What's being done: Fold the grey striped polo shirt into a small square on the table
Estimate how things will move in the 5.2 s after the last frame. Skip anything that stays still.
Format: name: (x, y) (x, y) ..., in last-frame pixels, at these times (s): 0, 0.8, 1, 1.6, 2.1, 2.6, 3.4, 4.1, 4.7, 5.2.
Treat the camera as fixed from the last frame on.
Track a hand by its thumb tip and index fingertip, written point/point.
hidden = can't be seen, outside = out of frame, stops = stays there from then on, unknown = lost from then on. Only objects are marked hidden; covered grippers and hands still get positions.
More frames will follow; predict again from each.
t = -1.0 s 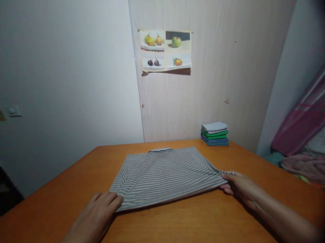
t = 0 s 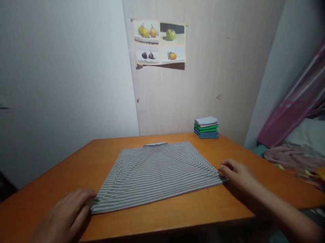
right hand: (221, 166)/(220, 168) (203, 174)/(201, 171) (193, 174)/(197, 180) (190, 178)/(195, 184) (192, 177)/(196, 183) (195, 150)/(197, 156) (186, 146)/(189, 146) (189, 157)/(190, 152) (210, 180)/(207, 178) (218, 181)/(215, 183)

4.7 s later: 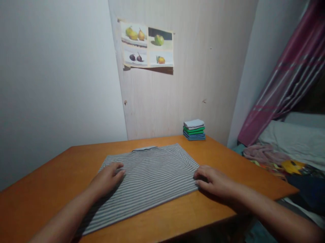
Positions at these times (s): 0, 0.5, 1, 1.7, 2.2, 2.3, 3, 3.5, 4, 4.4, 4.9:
grey striped polo shirt: (148, 180) (148, 179) (149, 177) (148, 173) stops
left hand: (124, 173)/(123, 170) (84, 232)/(89, 229) (86, 209)/(82, 214) (95, 181)/(94, 183) (90, 177)/(90, 173) (88, 179)/(90, 174) (114, 184)/(114, 175) (115, 188)/(114, 177) stops
right hand: (199, 183)/(196, 181) (207, 184)/(204, 186) (207, 175)/(207, 178) (195, 161)/(192, 160) (195, 158)/(192, 154) (194, 157)/(192, 153) (181, 165)/(180, 159) stops

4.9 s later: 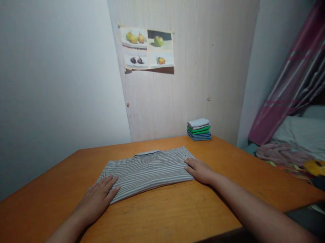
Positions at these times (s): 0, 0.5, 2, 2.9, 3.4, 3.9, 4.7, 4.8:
right hand: (185, 168)/(184, 162) (185, 168)/(184, 162) (185, 168)/(184, 162) (185, 168)/(184, 162) (186, 168)/(184, 162) (196, 166)/(191, 159) (193, 177)/(189, 166) (193, 181)/(189, 167)

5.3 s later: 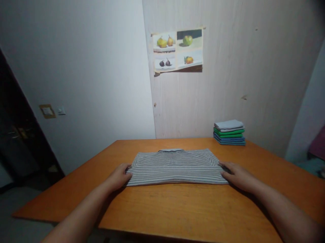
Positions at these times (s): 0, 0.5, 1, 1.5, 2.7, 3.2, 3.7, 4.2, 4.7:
left hand: (131, 173)/(133, 168) (132, 166)/(129, 168) (135, 176)/(135, 174) (132, 171)/(130, 174) (146, 187)/(148, 176) (134, 190)/(139, 180) (128, 188)/(128, 183) (135, 155)/(134, 155) (140, 153)/(138, 157)
right hand: (222, 172)/(218, 163) (224, 168)/(224, 169) (226, 175)/(225, 172) (226, 172)/(226, 169) (216, 175)/(211, 167) (228, 185)/(219, 177) (231, 179)/(233, 182) (216, 154)/(218, 154) (212, 151)/(213, 154)

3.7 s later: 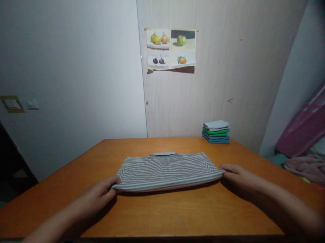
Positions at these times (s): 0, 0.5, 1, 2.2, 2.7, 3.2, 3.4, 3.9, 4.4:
grey striped polo shirt: (167, 172) (166, 162) stops
left hand: (119, 191)/(118, 186) (126, 155)/(125, 156) (131, 153)/(129, 157) (144, 163)/(144, 156) (143, 163)/(144, 156) (146, 163)/(147, 155) (146, 166)/(146, 156) (147, 164)/(148, 156) (139, 161)/(142, 156)
right hand: (219, 176)/(220, 178) (206, 153)/(207, 153) (201, 150)/(203, 153) (203, 148)/(205, 152) (203, 147)/(208, 150) (188, 152)/(189, 148) (189, 157)/(194, 150) (186, 158)/(188, 151) (195, 157)/(190, 153)

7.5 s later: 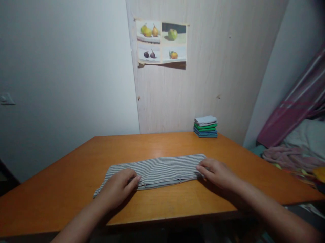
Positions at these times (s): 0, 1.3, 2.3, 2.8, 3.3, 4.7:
grey striped polo shirt: (158, 172) (158, 172) (158, 172) (158, 172) (163, 175) (190, 169)
left hand: (140, 177)/(137, 184) (140, 180)/(131, 169) (146, 172)/(142, 165) (127, 175)/(121, 168) (116, 179)/(106, 183) (150, 153)/(147, 161)

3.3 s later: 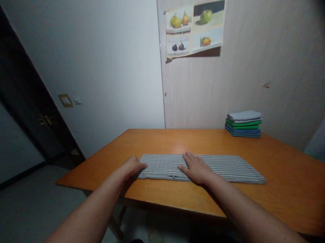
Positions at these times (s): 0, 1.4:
grey striped polo shirt: (194, 168) (226, 167)
left hand: (147, 165)/(140, 167) (178, 147)/(174, 153)
right hand: (179, 166)/(183, 155) (196, 144)/(189, 147)

